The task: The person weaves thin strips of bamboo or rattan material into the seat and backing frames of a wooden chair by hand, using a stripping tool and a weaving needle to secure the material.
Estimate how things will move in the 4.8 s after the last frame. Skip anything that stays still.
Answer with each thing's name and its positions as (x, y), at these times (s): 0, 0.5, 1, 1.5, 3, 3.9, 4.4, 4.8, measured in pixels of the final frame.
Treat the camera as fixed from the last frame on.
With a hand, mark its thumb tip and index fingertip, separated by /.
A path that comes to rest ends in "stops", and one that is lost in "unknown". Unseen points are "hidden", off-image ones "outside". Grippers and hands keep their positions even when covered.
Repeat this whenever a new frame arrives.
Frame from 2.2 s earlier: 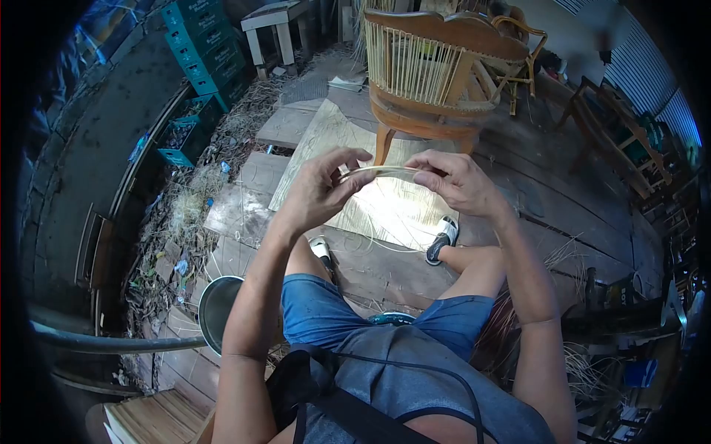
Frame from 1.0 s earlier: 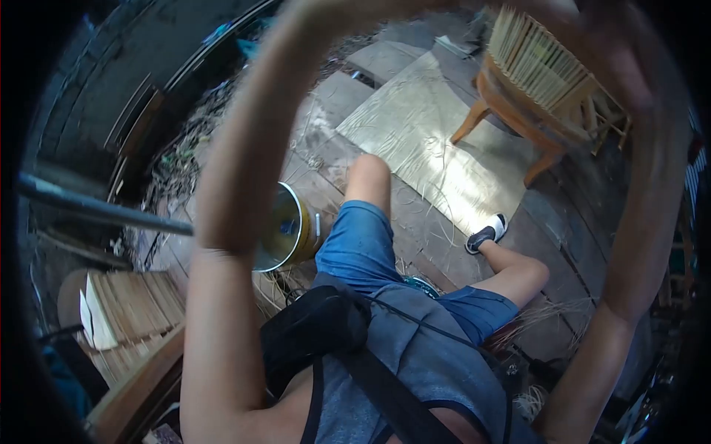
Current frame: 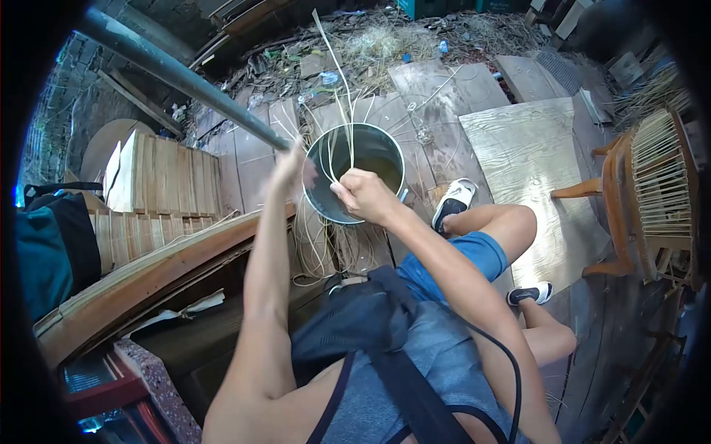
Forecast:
bundle of thin rattan strips: (347, 139) (257, 147) hidden hidden hidden hidden hidden hidden
single long rattan strip: hidden hidden hidden hidden hidden (519, 404) (492, 369) (503, 403)
left hand: (296, 140)/(307, 155) (255, 180)/(255, 180) (303, 234)/(299, 233) (369, 259)/(349, 257) (521, 323)/(518, 317) unknown
right hand: (334, 192)/(346, 195) (370, 228)/(365, 214) (561, 280)/(552, 275) (503, 311)/(503, 305) (434, 397)/(433, 397) (446, 431)/(443, 429) (504, 412)/(496, 409) (502, 422)/(505, 413)

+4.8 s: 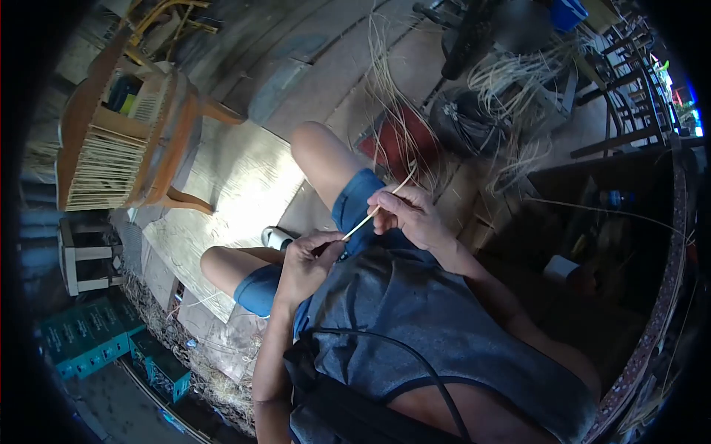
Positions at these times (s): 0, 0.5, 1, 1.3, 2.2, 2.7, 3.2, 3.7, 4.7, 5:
single long rattan strip: (358, 226) (309, 214) (339, 225) (423, 160) (375, 187) (371, 171) (377, 164) (272, 154) (219, 225) (214, 240)
yellow-handled snips: (579, 244) (579, 244) (579, 244) (579, 244) (579, 244) (587, 236) (607, 261) (493, 197) (237, 208) (292, 89)
left hand: (340, 248)/(345, 240) (246, 325)/(246, 323) (217, 312)/(211, 305) (414, 184)/(419, 172) (378, 183)/(380, 184) (368, 176)/(370, 175) (374, 170)/(378, 168) (264, 164)/(273, 157) (219, 235)/(228, 238) (217, 256)/(223, 256)
right hand: (382, 197)/(371, 202) (397, 80)/(389, 83) (436, 74)/(428, 76) (443, 122)/(433, 119) (543, 205)/(540, 206) (576, 239)/(583, 243) (603, 254)/(603, 257) (496, 220)/(481, 194) (216, 206)/(228, 205) (274, 95)/(274, 91)

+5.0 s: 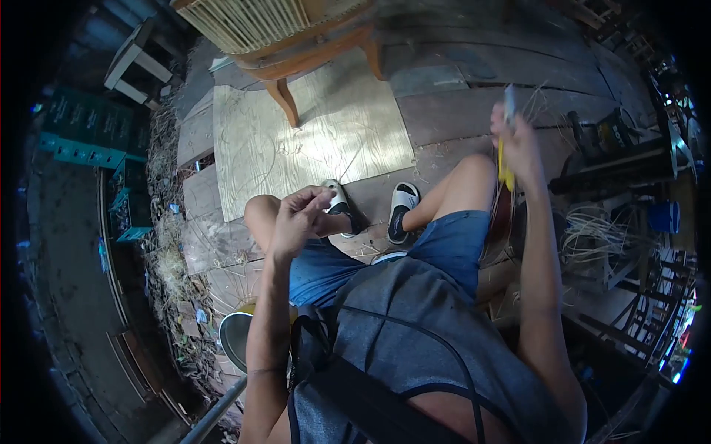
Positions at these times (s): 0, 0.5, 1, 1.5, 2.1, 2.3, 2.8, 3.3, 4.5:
single long rattan strip: (339, 181) (376, 178) (368, 184) (386, 177) (371, 192) (369, 194) (333, 201) (393, 194) (365, 206)
yellow-handled snips: (508, 139) (417, 249) (402, 246) (381, 215) (415, 178) (430, 169) (563, 117) (467, 148) (478, 122)
left hand: (330, 197)/(335, 201) (365, 187)/(366, 194) (358, 199)/(361, 203) (367, 201)/(369, 202) (335, 230)/(337, 225) (323, 242)/(323, 238) (278, 243)/(282, 246) (356, 224)/(358, 230) (311, 260)/(313, 264)
right hand: (492, 127)/(490, 121) (426, 237)/(444, 211) (409, 233)/(412, 210) (381, 190)/(380, 198) (409, 154)/(409, 158) (423, 147)/(422, 149) (551, 108)/(547, 107) (472, 126)/(457, 127) (490, 98)/(482, 98)

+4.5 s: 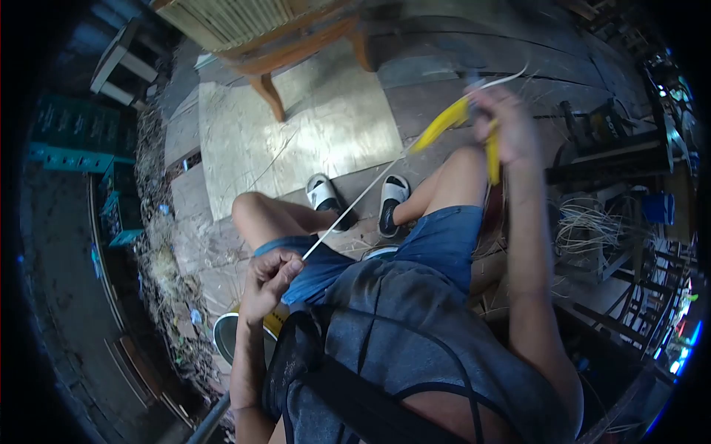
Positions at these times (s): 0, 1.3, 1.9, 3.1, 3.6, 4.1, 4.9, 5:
single long rattan strip: (350, 208) (348, 217) (364, 204) (340, 195) (368, 210) (353, 220) (370, 208) (362, 215)
yellow-handled snips: (470, 117) (386, 200) (380, 222) (460, 144) (371, 241) (410, 185) (372, 237) (392, 209)
left hand: (297, 264)/(300, 267) (324, 244)/(328, 244) (350, 213)/(355, 219) (317, 233)/(323, 233) (347, 230)/(352, 233) (316, 254)/(320, 254) (350, 228)/(356, 231) (345, 232)/(351, 235)
right hand: (482, 90)/(474, 90) (388, 174)/(384, 178) (388, 179)/(372, 181) (456, 126)/(445, 125) (369, 215)/(362, 215) (415, 159)/(411, 165) (377, 212)/(366, 211) (383, 197)/(375, 199)

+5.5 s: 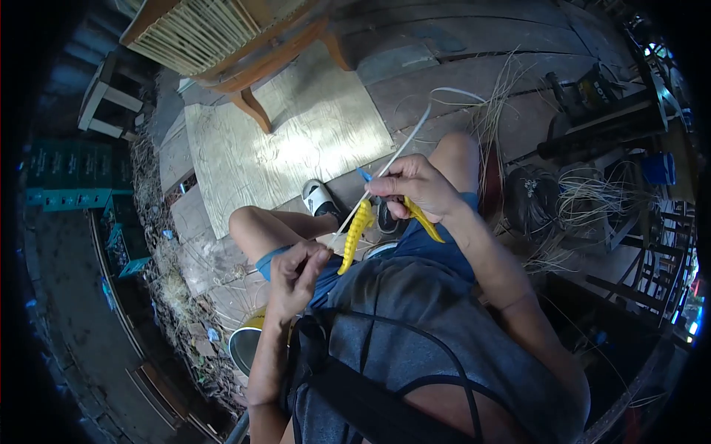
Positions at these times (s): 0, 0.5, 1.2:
single long rattan strip: (344, 224) (333, 198) (353, 207)
yellow-handled snips: (380, 205) (474, 120) (368, 236)
left hand: (327, 254)/(329, 256) (314, 238)/(321, 237) (341, 215)/(352, 225)
right hand: (369, 191)/(367, 199) (462, 99)/(449, 101) (366, 215)/(355, 205)

